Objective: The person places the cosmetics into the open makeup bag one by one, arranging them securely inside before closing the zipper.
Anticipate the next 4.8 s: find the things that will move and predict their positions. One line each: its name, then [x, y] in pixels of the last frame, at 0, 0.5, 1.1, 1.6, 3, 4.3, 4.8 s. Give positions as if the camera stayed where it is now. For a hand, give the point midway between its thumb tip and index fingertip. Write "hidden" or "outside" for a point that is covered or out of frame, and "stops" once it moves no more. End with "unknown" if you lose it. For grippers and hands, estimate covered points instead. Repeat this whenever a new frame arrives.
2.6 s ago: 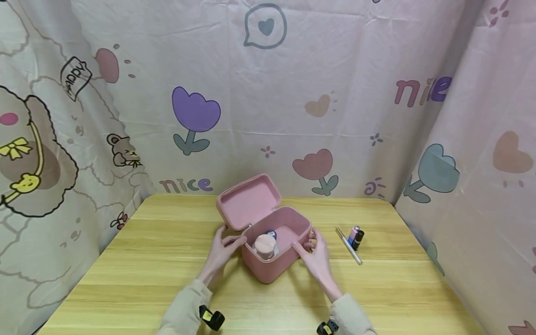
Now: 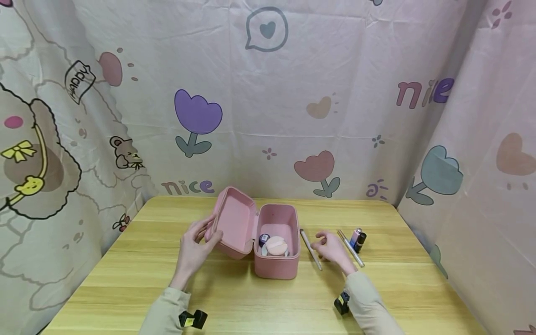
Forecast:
white makeup brush: [311, 249] [311, 250] [312, 248] [312, 239] [293, 211] [281, 225] [272, 238]
right hand: [310, 244] [304, 244] [306, 245] [305, 234] [285, 205] [275, 212] [281, 210]

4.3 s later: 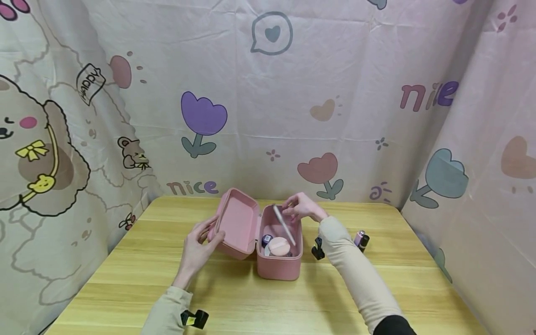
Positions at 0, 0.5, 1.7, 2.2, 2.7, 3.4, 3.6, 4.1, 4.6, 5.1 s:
white makeup brush: [284, 225] [275, 238] stops
silver makeup pencil: [351, 248] [351, 248] [351, 248] [351, 248] [351, 248] [348, 243] [348, 241] [344, 241] [342, 244] [339, 240]
right hand: [278, 213] [284, 211] [326, 226] [335, 237] [336, 257] [345, 263] [346, 259] [344, 250] [343, 248] [335, 239]

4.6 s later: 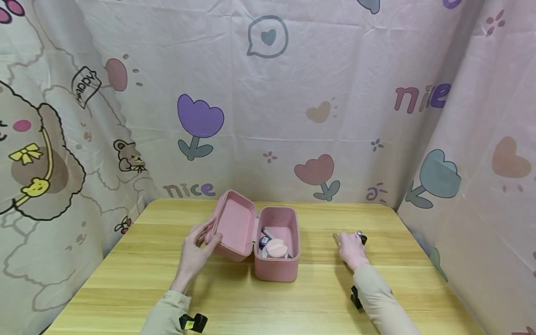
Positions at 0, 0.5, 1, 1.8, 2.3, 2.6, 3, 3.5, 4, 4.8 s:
silver makeup pencil: [339, 245] [336, 241] [325, 230] [306, 214] [290, 214] [283, 216] [282, 221] [282, 240] stops
right hand: [340, 248] [332, 239] [319, 229] [301, 213] [284, 214] [278, 216] [277, 221] [281, 217] [284, 215] [299, 225]

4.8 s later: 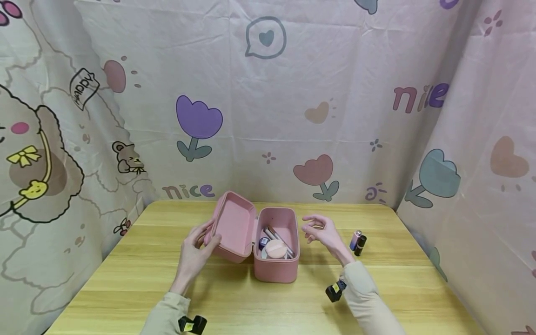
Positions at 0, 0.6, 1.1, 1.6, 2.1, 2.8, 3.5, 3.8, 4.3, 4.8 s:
black lipstick: [360, 245] [360, 245] [360, 245] [360, 245] [359, 246] [359, 246] [356, 242] [351, 237] [335, 229] [324, 221]
right hand: [298, 225] [321, 230] [355, 231] [367, 238] [361, 241] [357, 241] [355, 236] [350, 231] [334, 223] [322, 215]

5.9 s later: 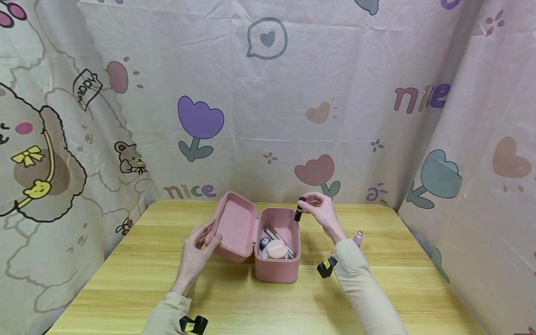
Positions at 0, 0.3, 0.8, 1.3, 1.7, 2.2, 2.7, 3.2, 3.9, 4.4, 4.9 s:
black lipstick: [299, 209] [293, 209] [286, 212] [282, 217] [281, 220] stops
right hand: [296, 202] [289, 202] [282, 206] [277, 212] [276, 216] [279, 215] [286, 212] [298, 216] [324, 226] [346, 229] [361, 230]

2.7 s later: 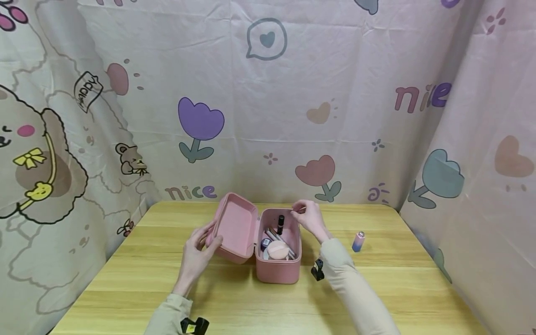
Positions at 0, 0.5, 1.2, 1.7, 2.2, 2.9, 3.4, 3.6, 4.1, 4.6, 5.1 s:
pink and blue cosmetic tube: [358, 241] [358, 241] [358, 241] [358, 241] [358, 241] [357, 243] [357, 243] [357, 243] [351, 240] [339, 231] [325, 221]
right hand: [287, 213] [299, 217] [325, 226] [347, 229] [363, 230] [357, 233] [356, 234] [355, 234] [349, 231] [336, 223] [322, 213]

